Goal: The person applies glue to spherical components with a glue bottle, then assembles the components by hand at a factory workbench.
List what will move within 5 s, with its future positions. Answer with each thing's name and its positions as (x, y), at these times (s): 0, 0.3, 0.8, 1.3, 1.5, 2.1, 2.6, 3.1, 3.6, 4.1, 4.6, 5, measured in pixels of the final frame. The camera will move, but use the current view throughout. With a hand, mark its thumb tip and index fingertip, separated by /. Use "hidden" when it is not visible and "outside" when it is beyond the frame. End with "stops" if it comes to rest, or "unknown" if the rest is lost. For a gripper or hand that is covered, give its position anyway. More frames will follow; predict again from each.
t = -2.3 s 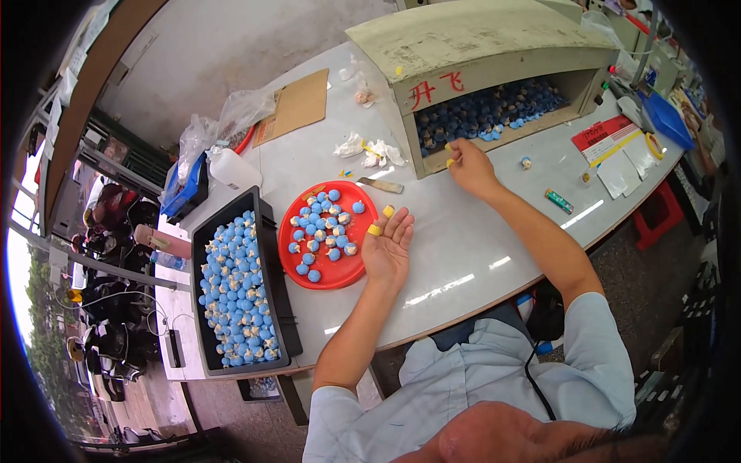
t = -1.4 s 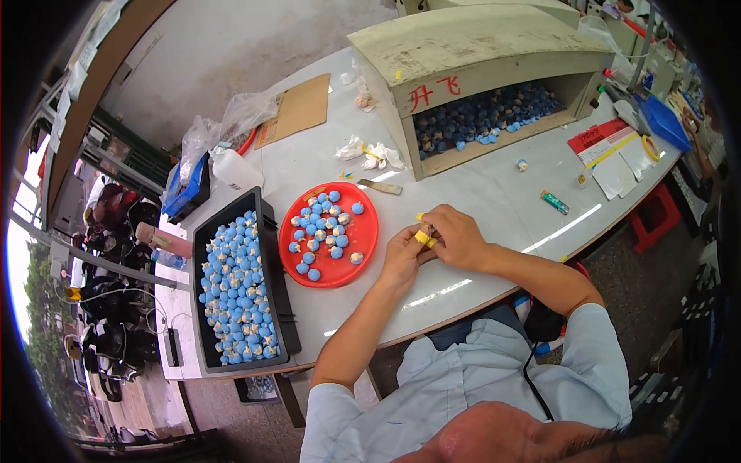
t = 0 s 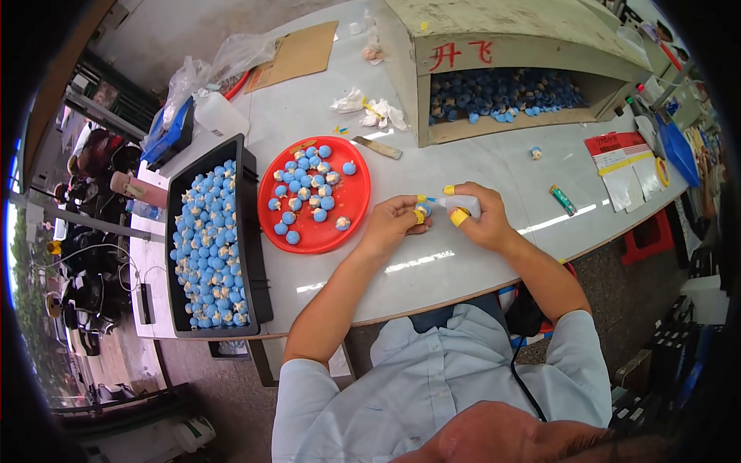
small glue bottle with blue nozzle: (461, 205) (460, 213) (457, 216) (456, 222) (457, 220) (456, 218) (500, 177) (606, 188) (601, 190) stops
right hand: (453, 210)/(453, 194) (453, 216)/(456, 204) (450, 218)/(453, 208) (447, 225)/(452, 212) (448, 224)/(453, 210) (446, 222)/(450, 209) (492, 181)/(501, 161) (600, 183)/(610, 182) (553, 165)/(559, 149) (520, 107)/(519, 96) (506, 127)/(503, 116) (473, 139)/(466, 130)

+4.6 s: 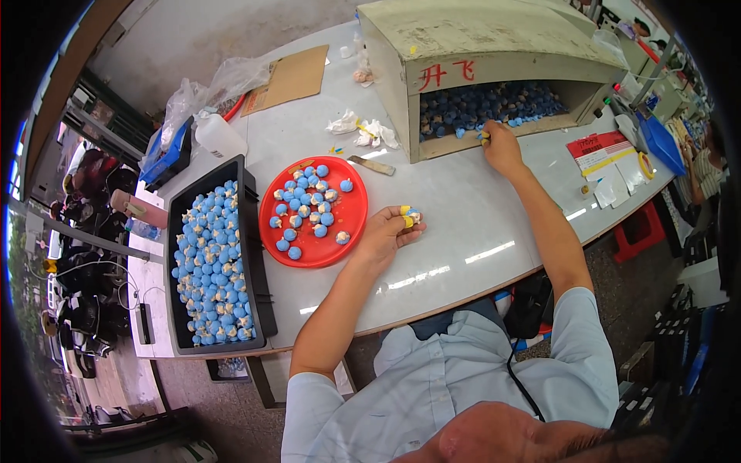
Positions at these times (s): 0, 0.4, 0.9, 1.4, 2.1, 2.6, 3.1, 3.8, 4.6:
small blue cap piece: hidden (450, 151) (414, 204) (417, 201) (424, 208) (425, 209) (426, 210) (422, 211) hidden
right hand: (491, 140)/(487, 129) (460, 153)/(453, 145) (422, 206)/(416, 197) (426, 201)/(419, 192) (435, 209)/(424, 195) (435, 210)/(424, 196) (438, 211)/(426, 198) (421, 211)/(423, 211) (419, 207)/(424, 218)

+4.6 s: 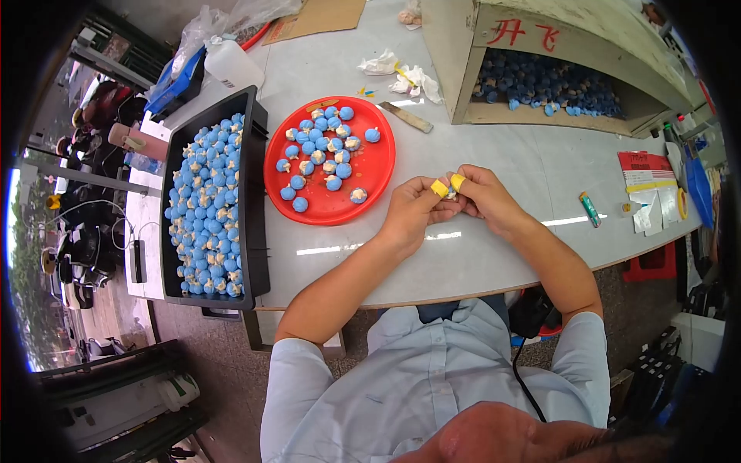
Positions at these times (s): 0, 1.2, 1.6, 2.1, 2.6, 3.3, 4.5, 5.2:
blue and cream spherical component: (450, 191) (452, 188) (453, 184) (452, 174) (450, 182) (449, 182) (454, 186) (452, 180)
left hand: (446, 181)/(447, 187) (445, 180)/(449, 189) (443, 177)/(444, 182) (440, 173)/(438, 170) (439, 185)/(441, 176) (441, 186)/(440, 177) (442, 188)/(441, 182) (437, 173)/(436, 170)
right hand: (453, 176)/(456, 190) (452, 177)/(461, 190) (452, 174)/(459, 187) (459, 170)/(455, 166) (457, 184)/(451, 178) stops

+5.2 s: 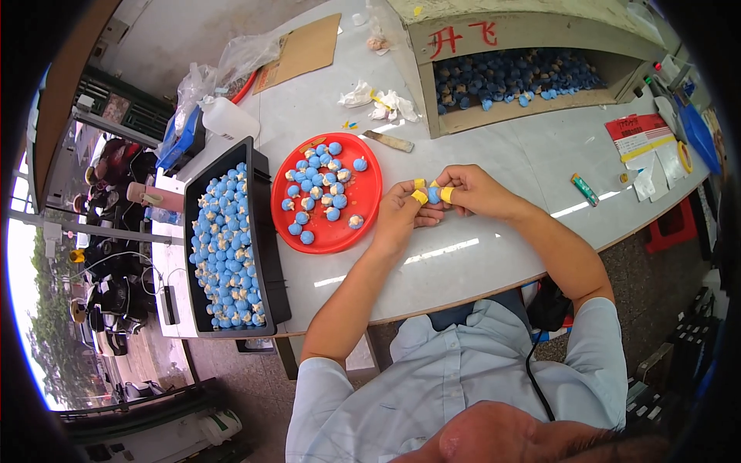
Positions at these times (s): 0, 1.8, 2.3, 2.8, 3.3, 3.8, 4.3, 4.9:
small glue bottle with blue nozzle: (624, 177) (624, 177) (624, 177) (624, 177) (624, 177) (624, 177) (621, 170) (477, 177)
blue and cream spherical component: (434, 193) (362, 182) stops
small blue cap piece: (434, 194) (362, 181) stops
blue and cream spherical component: hidden hidden hidden hidden (474, 104) (431, 196) (440, 202) (441, 203)
left hand: (424, 188)/(425, 185) (355, 187)/(372, 166) (370, 178)/(396, 167) (389, 179)/(409, 171) (402, 180)/(415, 174) (433, 199)/(432, 189) (437, 206)/(437, 195) (439, 204)/(439, 193)
right hand: (444, 194)/(437, 191) (464, 151)/(458, 143) (460, 110)/(459, 101) (471, 110)/(465, 97) (474, 113)/(479, 99) (469, 208)/(474, 180) (615, 166)/(631, 167) (469, 184)/(468, 165)

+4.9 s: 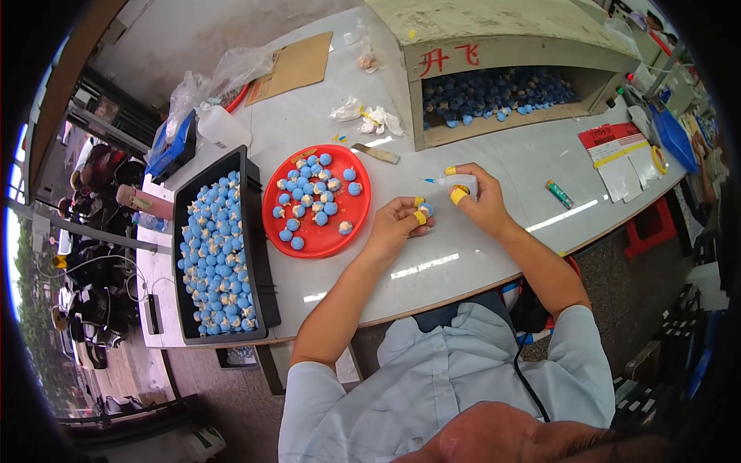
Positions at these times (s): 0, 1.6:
small glue bottle with blue nozzle: (459, 184) (456, 219)
right hand: (451, 191)/(450, 173) (452, 221)/(451, 209)

